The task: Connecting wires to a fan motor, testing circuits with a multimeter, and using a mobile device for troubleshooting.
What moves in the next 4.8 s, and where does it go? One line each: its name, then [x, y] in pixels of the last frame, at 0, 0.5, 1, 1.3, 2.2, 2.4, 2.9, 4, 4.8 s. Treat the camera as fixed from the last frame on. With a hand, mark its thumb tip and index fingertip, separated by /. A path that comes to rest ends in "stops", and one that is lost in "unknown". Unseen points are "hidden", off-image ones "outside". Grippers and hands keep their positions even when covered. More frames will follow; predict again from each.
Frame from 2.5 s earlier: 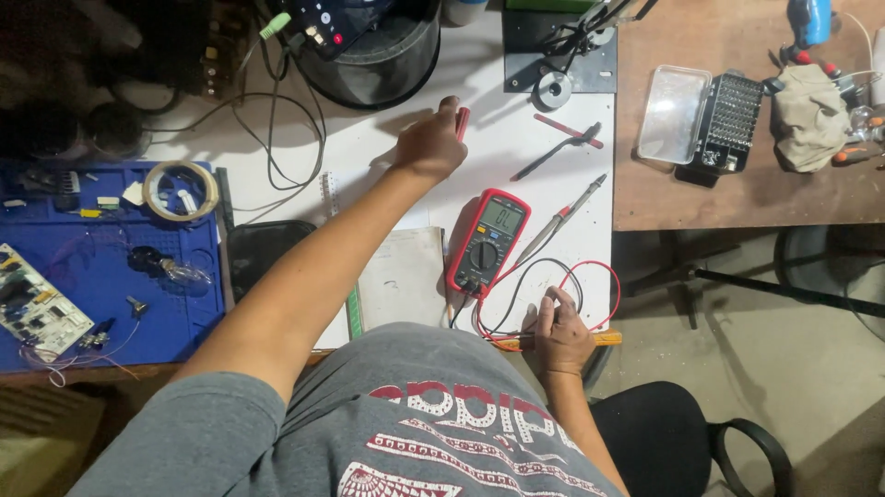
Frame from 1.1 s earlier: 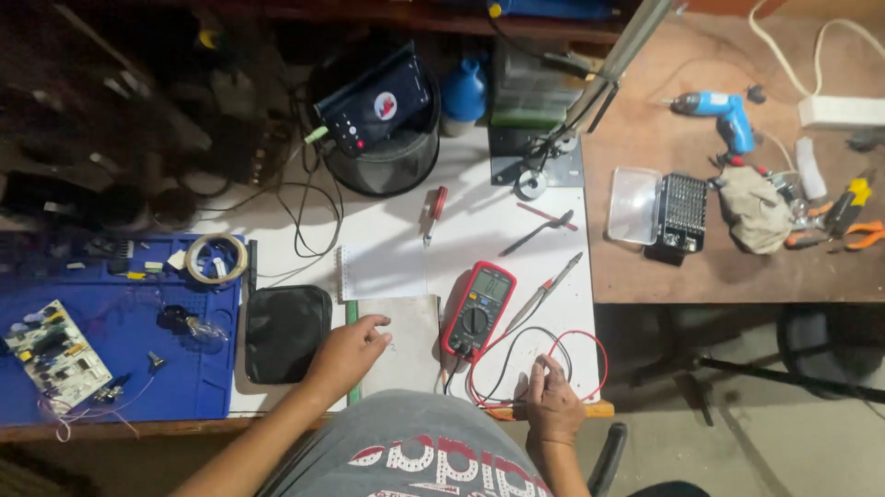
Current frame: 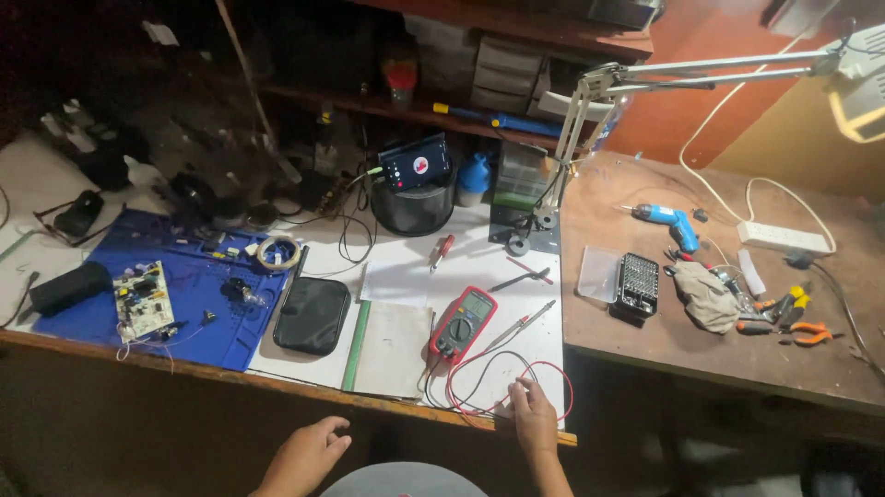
left hand: [347, 440]/[348, 431] [363, 345]/[362, 335] [429, 281]/[431, 270] [431, 254]/[436, 246] [427, 249]/[408, 251] [424, 246]/[408, 252] stops

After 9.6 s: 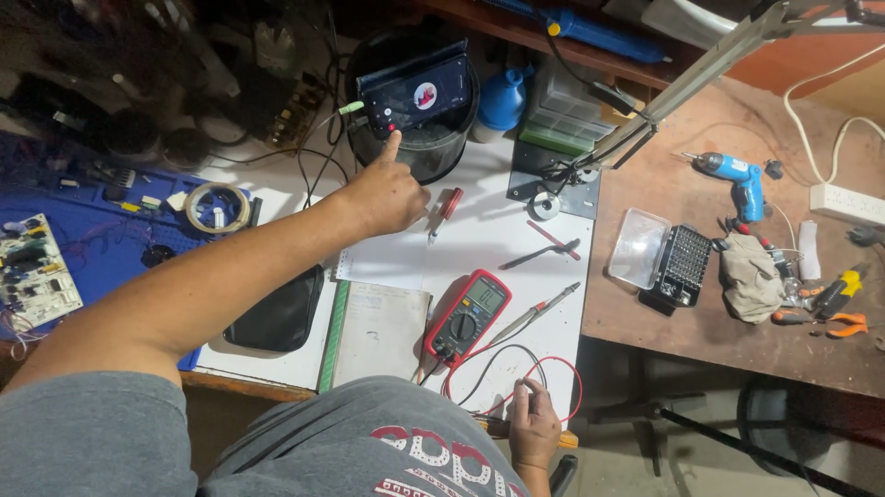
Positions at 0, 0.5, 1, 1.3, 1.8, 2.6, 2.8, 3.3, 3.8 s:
left hand: [422, 202]/[398, 211] [420, 205]/[398, 213] [401, 297]/[378, 294] [399, 260]/[379, 261] [424, 211]/[400, 212] [393, 330]/[376, 330] [405, 349]/[385, 346] [408, 362]/[397, 354] [374, 121]/[370, 98]

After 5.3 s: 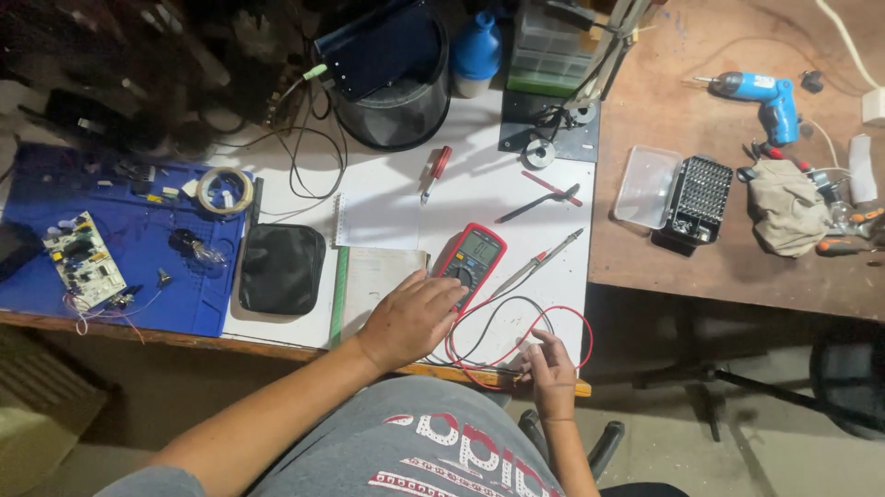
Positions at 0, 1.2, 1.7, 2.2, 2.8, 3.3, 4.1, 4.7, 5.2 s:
left hand: [455, 315]/[466, 290] outside outside outside outside outside outside outside outside
right hand: [536, 347]/[534, 333] outside outside outside outside outside outside outside outside

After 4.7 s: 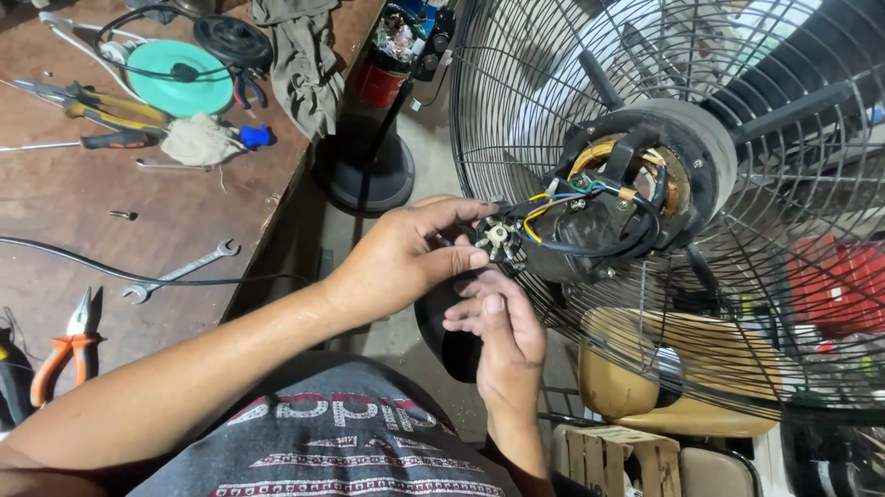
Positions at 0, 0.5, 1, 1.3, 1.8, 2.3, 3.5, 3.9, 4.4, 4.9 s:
left hand: [484, 257]/[495, 212] [482, 234]/[496, 217] [486, 241]/[505, 218] [495, 261]/[504, 223] [502, 270]/[500, 225] [492, 263]/[498, 226] [495, 255]/[494, 206] [493, 253]/[495, 206] [494, 260]/[494, 212] [492, 260]/[491, 214]
right hand: [495, 299]/[484, 273] [490, 244]/[461, 251] [493, 254]/[467, 274] [488, 263]/[474, 261] [493, 259]/[469, 255] [488, 263]/[486, 242] [479, 254]/[479, 225] [477, 248]/[484, 210] [474, 259]/[481, 214] [472, 258]/[480, 218]

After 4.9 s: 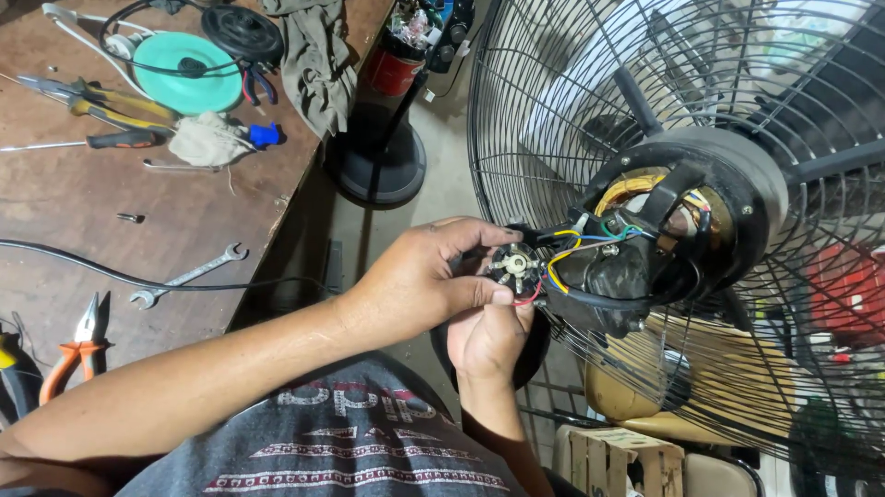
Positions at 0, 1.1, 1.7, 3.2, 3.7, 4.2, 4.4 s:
round rotary fan switch with wires: [514, 268] [516, 265] [513, 253] stops
left hand: [511, 293]/[512, 241] [510, 290]/[518, 233] [502, 275]/[524, 222] [491, 264]/[518, 219] [493, 274]/[517, 220] stops
right hand: [488, 279]/[497, 236] [503, 271]/[511, 238] [508, 259]/[514, 229] [509, 254]/[490, 256] [515, 258]/[494, 243] [508, 257]/[488, 251] [512, 257]/[493, 242]

